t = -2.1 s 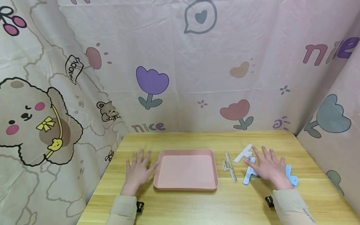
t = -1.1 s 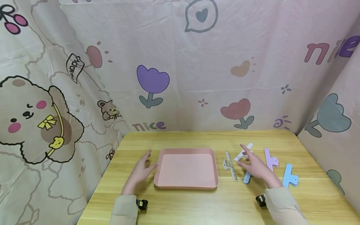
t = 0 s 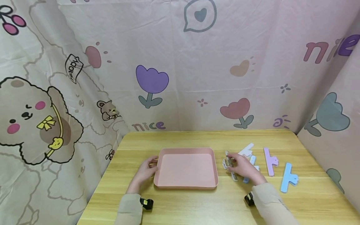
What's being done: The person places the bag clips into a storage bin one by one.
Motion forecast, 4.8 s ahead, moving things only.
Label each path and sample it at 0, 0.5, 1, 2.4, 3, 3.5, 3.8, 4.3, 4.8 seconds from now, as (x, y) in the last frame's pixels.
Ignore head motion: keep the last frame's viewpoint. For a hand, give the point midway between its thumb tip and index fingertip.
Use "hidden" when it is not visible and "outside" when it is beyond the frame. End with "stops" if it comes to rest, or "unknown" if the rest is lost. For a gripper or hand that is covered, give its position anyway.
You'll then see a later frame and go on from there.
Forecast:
clear bag clip: (229, 165) (230, 165) (229, 165) (224, 152) (203, 150) (185, 156) (180, 160) (175, 164) (172, 171)
right hand: (225, 164) (224, 164) (222, 165) (222, 151) (200, 148) (182, 155) (176, 158) (171, 163) (173, 157)

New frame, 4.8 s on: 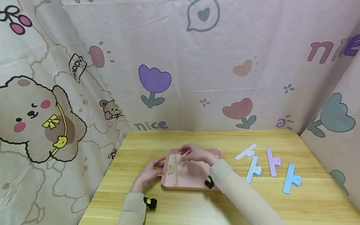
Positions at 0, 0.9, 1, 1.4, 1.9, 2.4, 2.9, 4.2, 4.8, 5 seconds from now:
pale blue ruler bag clip: (253, 170) (253, 170) (253, 170) (253, 170) (253, 170) (253, 170) (253, 170) (255, 168) (242, 155) (237, 153)
right hand: (176, 157) (226, 147) (233, 146) (251, 151) (262, 162) (261, 168) (259, 171) (260, 167) (246, 155) (241, 153)

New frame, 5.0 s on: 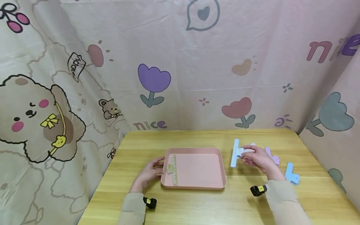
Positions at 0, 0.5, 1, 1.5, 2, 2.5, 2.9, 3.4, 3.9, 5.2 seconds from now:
pale blue ruler bag clip: (236, 153) (225, 149) (213, 146) (201, 144) (187, 154) (184, 161) (183, 165) (181, 169) stops
right hand: (240, 152) (228, 148) (216, 145) (202, 142) (188, 152) (184, 160) (183, 164) (185, 158) (207, 149) (254, 149)

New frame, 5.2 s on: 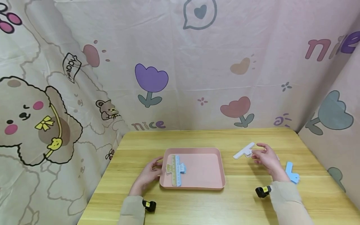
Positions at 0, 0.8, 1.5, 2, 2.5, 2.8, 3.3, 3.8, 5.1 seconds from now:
white bag clip: (245, 151) (245, 151) (245, 151) (245, 151) (244, 150) (242, 149) (236, 143) (228, 137) (198, 150)
right hand: (253, 148) (252, 151) (248, 154) (247, 153) (247, 152) (245, 151) (238, 144) (230, 138) (198, 150)

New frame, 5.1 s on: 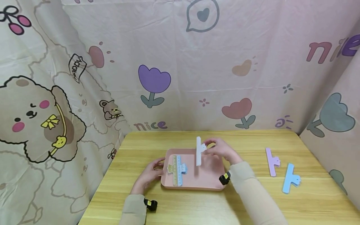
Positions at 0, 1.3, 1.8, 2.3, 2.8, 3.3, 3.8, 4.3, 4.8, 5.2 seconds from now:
white bag clip: (200, 150) (191, 166) (192, 171) stops
purple bag clip: (272, 161) (272, 161) (272, 161) (272, 161) (272, 161) (272, 161) (272, 161) (264, 160) (259, 158) (259, 159)
right hand: (200, 150) (190, 165) (192, 159) (211, 154) (237, 151) (259, 147) (275, 152) (269, 156) (264, 159) (264, 160)

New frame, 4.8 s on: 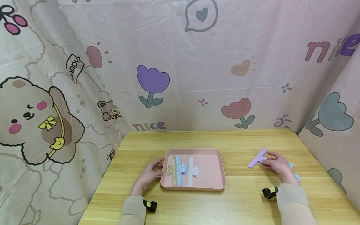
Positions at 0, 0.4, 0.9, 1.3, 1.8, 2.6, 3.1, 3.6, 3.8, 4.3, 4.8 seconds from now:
purple bag clip: (258, 158) (258, 158) (258, 158) (258, 158) (256, 156) (246, 148) (238, 146) (226, 144) (223, 144) (213, 147) (207, 154)
right hand: (264, 158) (263, 160) (263, 161) (262, 161) (260, 159) (249, 151) (240, 149) (229, 145) (225, 145) (214, 148) (208, 154)

